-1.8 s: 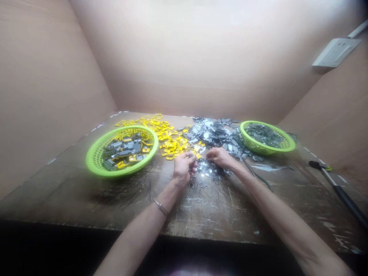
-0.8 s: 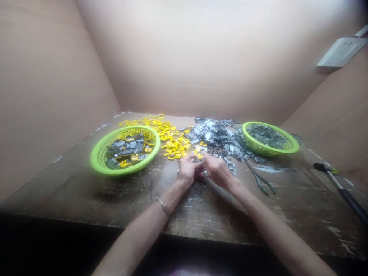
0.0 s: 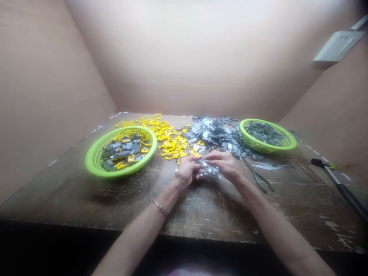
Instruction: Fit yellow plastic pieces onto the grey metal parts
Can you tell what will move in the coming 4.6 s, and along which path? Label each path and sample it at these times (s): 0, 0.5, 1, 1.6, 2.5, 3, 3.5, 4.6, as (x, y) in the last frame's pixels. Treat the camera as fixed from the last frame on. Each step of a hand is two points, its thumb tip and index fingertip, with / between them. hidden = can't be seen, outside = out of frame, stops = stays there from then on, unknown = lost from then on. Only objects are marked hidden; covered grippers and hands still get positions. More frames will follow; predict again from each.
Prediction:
grey metal plate: (198, 163) (198, 163) (195, 165) (195, 164) (189, 163) (188, 160) (184, 159) (179, 156)
left hand: (204, 166)/(202, 161) (203, 167)/(201, 162) (197, 160)/(198, 160) (196, 158)/(198, 160) (189, 151)/(192, 155) (182, 149)/(189, 153) (179, 148)/(186, 152) (176, 148)/(179, 150)
right hand: (208, 162)/(206, 161) (205, 165)/(203, 164) (203, 165)/(201, 164) (202, 163)/(199, 161) (210, 156)/(207, 151) (215, 153)/(214, 153) (206, 148)/(203, 149) unknown

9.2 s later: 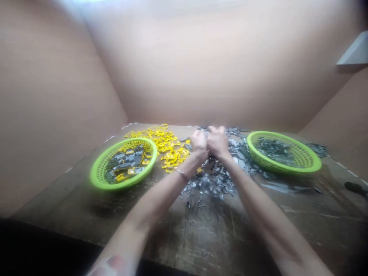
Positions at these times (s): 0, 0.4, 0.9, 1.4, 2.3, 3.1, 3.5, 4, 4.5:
handful of small dark metal parts: (208, 135) (174, 145) (187, 148) (187, 153) stops
left hand: (205, 130)/(208, 132) (174, 142)/(175, 145) (188, 142)/(188, 145) unknown
right hand: (209, 133)/(209, 132) (178, 144)/(179, 143) (191, 145)/(191, 143) (234, 156)/(233, 154) (215, 168)/(212, 159) (212, 170)/(210, 173) (206, 174)/(204, 171) (212, 170)/(211, 167) (204, 177)/(200, 174)

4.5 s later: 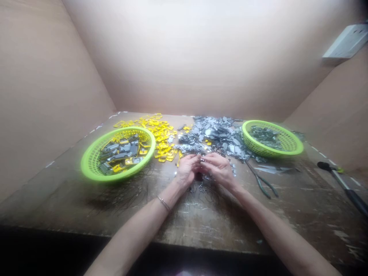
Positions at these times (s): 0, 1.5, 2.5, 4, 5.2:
grey metal plate: (200, 159) (202, 157) (201, 159) (192, 163) (203, 166)
left hand: (201, 156)/(200, 158) (202, 155)/(202, 151) (206, 159)/(207, 160) (196, 158)/(193, 158) (205, 170)/(206, 171)
right hand: (206, 163)/(201, 160) (209, 162)/(205, 159) (204, 165)/(200, 160) (214, 165)/(212, 168) (213, 164)/(207, 162)

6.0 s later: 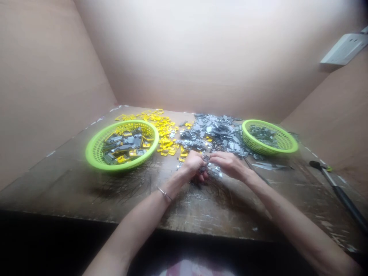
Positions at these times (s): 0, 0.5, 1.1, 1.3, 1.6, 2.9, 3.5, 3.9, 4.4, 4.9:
yellow plastic piece: (209, 139) (209, 139) (209, 139) (209, 139) (209, 139) (208, 130) (206, 151) (206, 154) stops
left hand: (207, 165)/(209, 166) (207, 167)/(209, 169) (207, 164)/(209, 168) (210, 167)/(212, 169) (216, 167)/(216, 168) (203, 150)/(201, 152) (209, 154)/(207, 156) unknown
right hand: (216, 161)/(212, 165) (215, 164)/(210, 166) (212, 166)/(210, 168) (214, 163)/(212, 167) (216, 165)/(217, 164) (215, 134)/(214, 136) (213, 159)/(207, 159) (211, 161)/(204, 162) (208, 161)/(204, 166) (203, 165)/(206, 169)

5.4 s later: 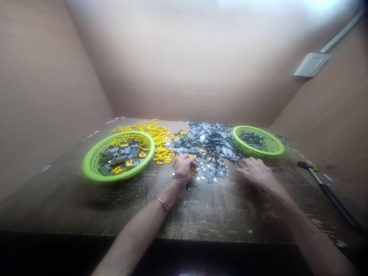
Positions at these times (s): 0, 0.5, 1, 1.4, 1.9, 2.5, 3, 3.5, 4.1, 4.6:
grey metal plate: (193, 166) (200, 171) (191, 178) (187, 177) (184, 178) (180, 175) (189, 160) (190, 162) (192, 164) (191, 165)
yellow plastic piece: (193, 170) (206, 165) (198, 171) (194, 169) (191, 171) (187, 167) (195, 159) (196, 163) (198, 163) (195, 165)
green-handled pliers: (247, 174) (247, 172) (219, 181) (218, 181) (212, 177) (208, 171) (203, 158) (204, 159) (206, 159) (203, 156)
left hand: (197, 157)/(195, 161) (207, 167)/(203, 169) (200, 174)/(201, 167) (196, 173)/(197, 166) (194, 176)/(195, 169) (189, 169)/(189, 166) (187, 152)/(187, 154) (192, 158)/(189, 156) (192, 161)/(191, 159) (192, 160)/(195, 163)
right hand: (237, 168)/(241, 164) (243, 178)/(252, 179) (220, 194)/(222, 187) (217, 192)/(219, 184) (215, 187)/(209, 183) (208, 180)/(208, 180) (197, 164)/(195, 162) (198, 167)/(199, 167) (199, 167)/(200, 166) (199, 169)/(197, 163)

